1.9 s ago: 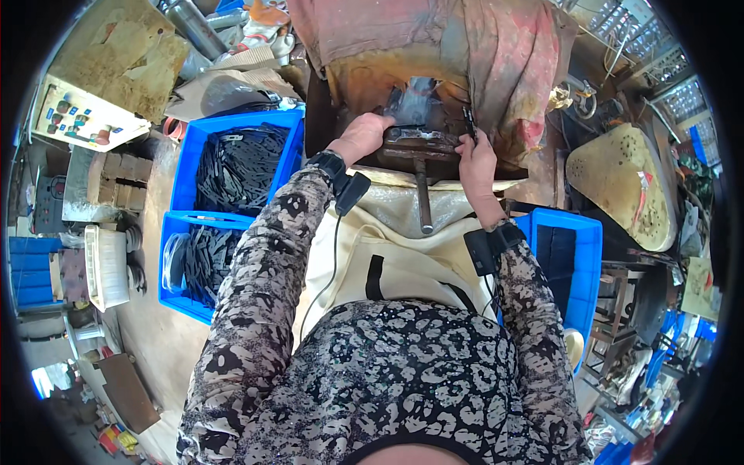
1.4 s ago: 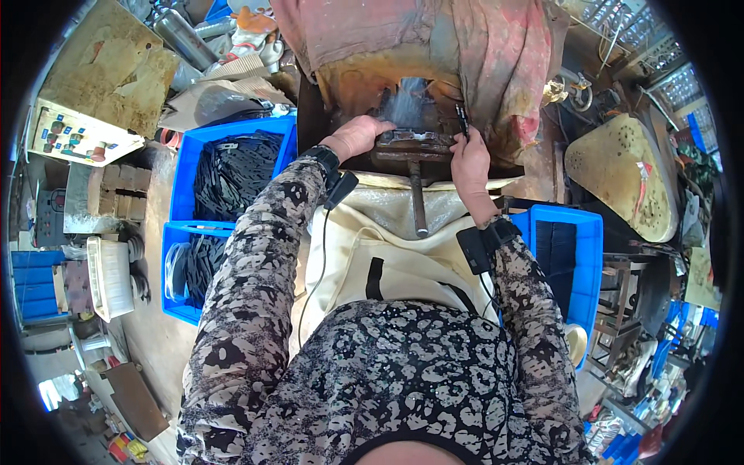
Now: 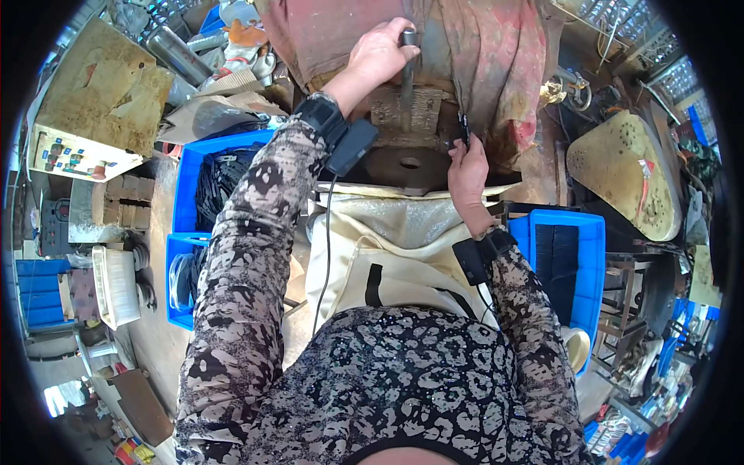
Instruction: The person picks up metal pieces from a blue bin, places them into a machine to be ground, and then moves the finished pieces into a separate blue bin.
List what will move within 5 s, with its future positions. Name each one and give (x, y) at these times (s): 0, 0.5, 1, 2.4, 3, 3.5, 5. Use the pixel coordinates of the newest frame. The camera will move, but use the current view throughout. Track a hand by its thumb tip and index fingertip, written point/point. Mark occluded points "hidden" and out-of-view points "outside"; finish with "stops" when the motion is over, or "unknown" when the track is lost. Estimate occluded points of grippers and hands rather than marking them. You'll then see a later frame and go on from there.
bunch of dark metal blades: (464, 129) (463, 129) (435, 160) (466, 134) (470, 141) (464, 132) (461, 133)
flat dark metal blade: hidden hidden hidden hidden hidden (251, 200) (364, 124)
left hand: (417, 49)/(411, 28) (413, 74)/(402, 56) (418, 141)/(421, 147) (263, 207)/(265, 204) (250, 200)/(250, 190) (253, 214)/(251, 206) (354, 147)/(360, 139)
right hand: (460, 143)/(465, 134) (457, 146)/(459, 138) (430, 159)/(420, 165) (457, 140)/(469, 141) (457, 141)/(470, 135) (451, 141)/(460, 147) (445, 145)/(458, 156)

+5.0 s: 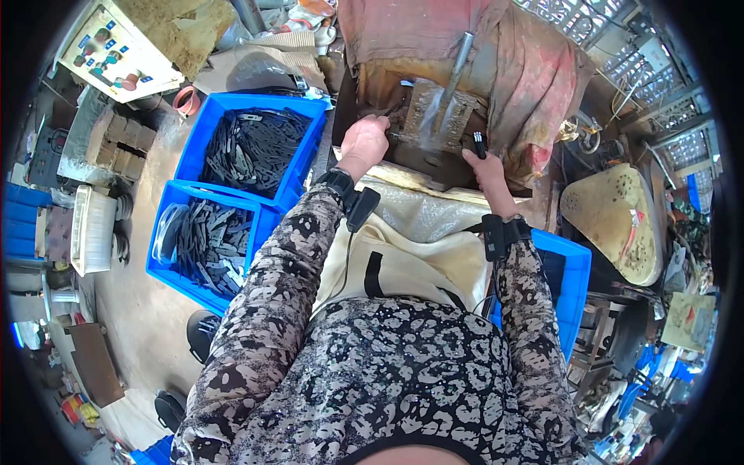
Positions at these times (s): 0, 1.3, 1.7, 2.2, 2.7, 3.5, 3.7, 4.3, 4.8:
bunch of dark metal blades: (480, 144) (502, 71) (477, 26) stops
left hand: (378, 134)/(386, 127) (382, 135)/(385, 131) (390, 136)/(395, 132) (394, 142)/(397, 139) (394, 142)/(397, 140) unknown
right hand: (463, 153)/(472, 165) (486, 74)/(500, 77) (467, 32)/(483, 30) (474, 33)/(487, 30) stops

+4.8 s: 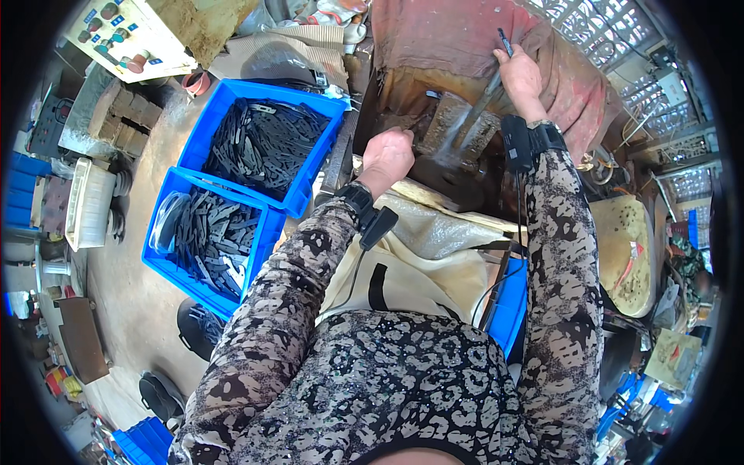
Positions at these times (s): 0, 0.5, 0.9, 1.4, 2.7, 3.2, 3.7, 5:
metal clamp fixture with lever handle: (472, 116) (459, 175) (444, 185) (443, 188) (443, 188) (443, 188) (443, 188) (458, 115)
bunch of dark metal blades: (506, 43) (471, 215) (427, 255) (491, 197) (508, 177) (507, 175) hidden (504, 178)
flat dark metal blade: (414, 126) (425, 104) (414, 121) (434, 119) (432, 143) (435, 149) (440, 153) hidden
left hand: (403, 146)/(408, 144) (407, 130)/(417, 123) (401, 141)/(403, 141) (414, 143)/(409, 143) (408, 139)/(424, 137) (406, 143)/(426, 143) (399, 146)/(420, 149) (489, 71)/(493, 50)
right hand: (496, 50)/(509, 52) (463, 209)/(473, 198) (431, 251)/(436, 237) (485, 191)/(479, 188) (503, 177)/(514, 170) (502, 179)/(511, 172) unknown

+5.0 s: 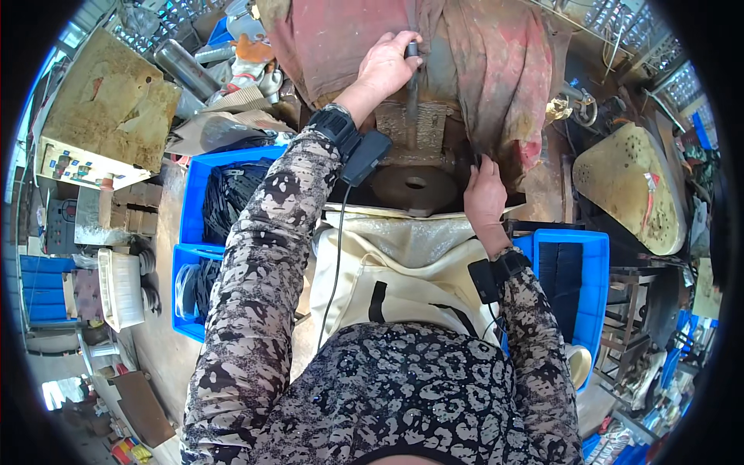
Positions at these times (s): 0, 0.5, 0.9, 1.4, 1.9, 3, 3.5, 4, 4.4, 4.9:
bunch of dark metal blades: (478, 160) (475, 158) (486, 158) (495, 154) (494, 154) (481, 154) (472, 155) hidden hidden hidden
flat dark metal blade: hidden hidden hidden hidden hidden (276, 157) (375, 142) (362, 146) stops
left hand: (420, 60)/(416, 37) (334, 119)/(336, 104) (248, 217)/(250, 210) (277, 207)/(279, 204) (275, 206)/(276, 206) (277, 187)/(281, 171) (361, 165)/(370, 159) (352, 161)/(354, 158) (351, 161)/(352, 162) (356, 164)/(355, 167)
right hand: (474, 169)/(483, 157) (471, 165)/(479, 151) (480, 163)/(487, 152) (490, 161)/(497, 150) (490, 162)/(496, 151) (473, 163)/(477, 165) (465, 165)/(470, 169) (449, 167)/(458, 169) (454, 171)/(459, 168) (459, 173)/(462, 172)

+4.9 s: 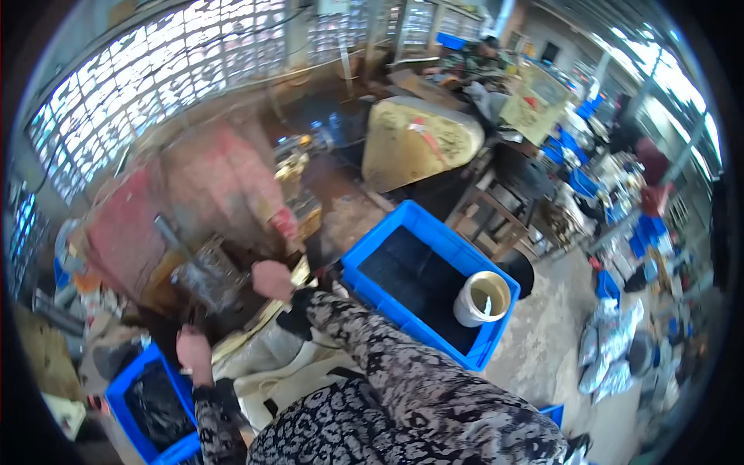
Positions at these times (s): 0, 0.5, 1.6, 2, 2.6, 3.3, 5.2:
metal clamp fixture with lever handle: (200, 267) (200, 267) (209, 250) (203, 265) (218, 239) (218, 239) (205, 258)
bunch of dark metal blades: hidden (241, 240) (172, 176) (165, 192) (180, 159) (177, 162) (166, 191)
left hand: (193, 331)/(194, 334) (202, 329)/(203, 327) (209, 324)/(207, 323) (214, 318)/(212, 319) stops
right hand: (258, 279)/(261, 276) (233, 252)/(246, 244) (169, 193)/(177, 178) (169, 203)/(171, 189) (177, 174)/(182, 161) (173, 175)/(177, 161) (166, 207)/(174, 196)

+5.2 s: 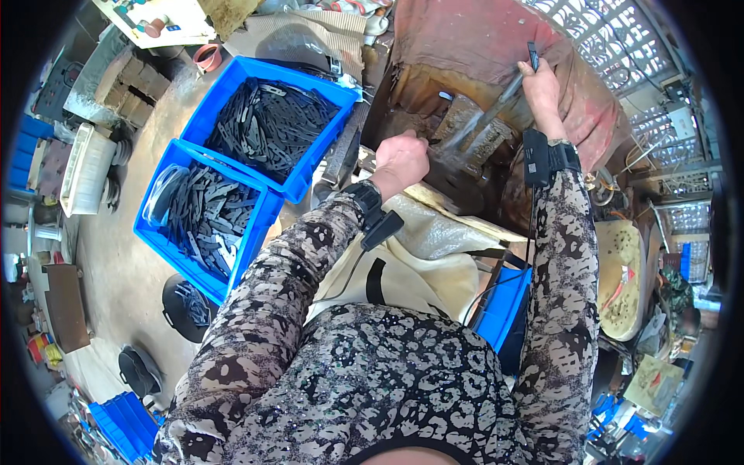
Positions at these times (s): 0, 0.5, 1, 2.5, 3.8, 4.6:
metal clamp fixture with lever handle: (484, 121) (485, 121) hidden (451, 190) (446, 193) (446, 193)
bunch of dark metal blades: (534, 57) (534, 56) hidden (462, 235) (502, 184) (500, 175)
flat dark metal blade: hidden (429, 140) (430, 140) (425, 127) (442, 127) (442, 152)

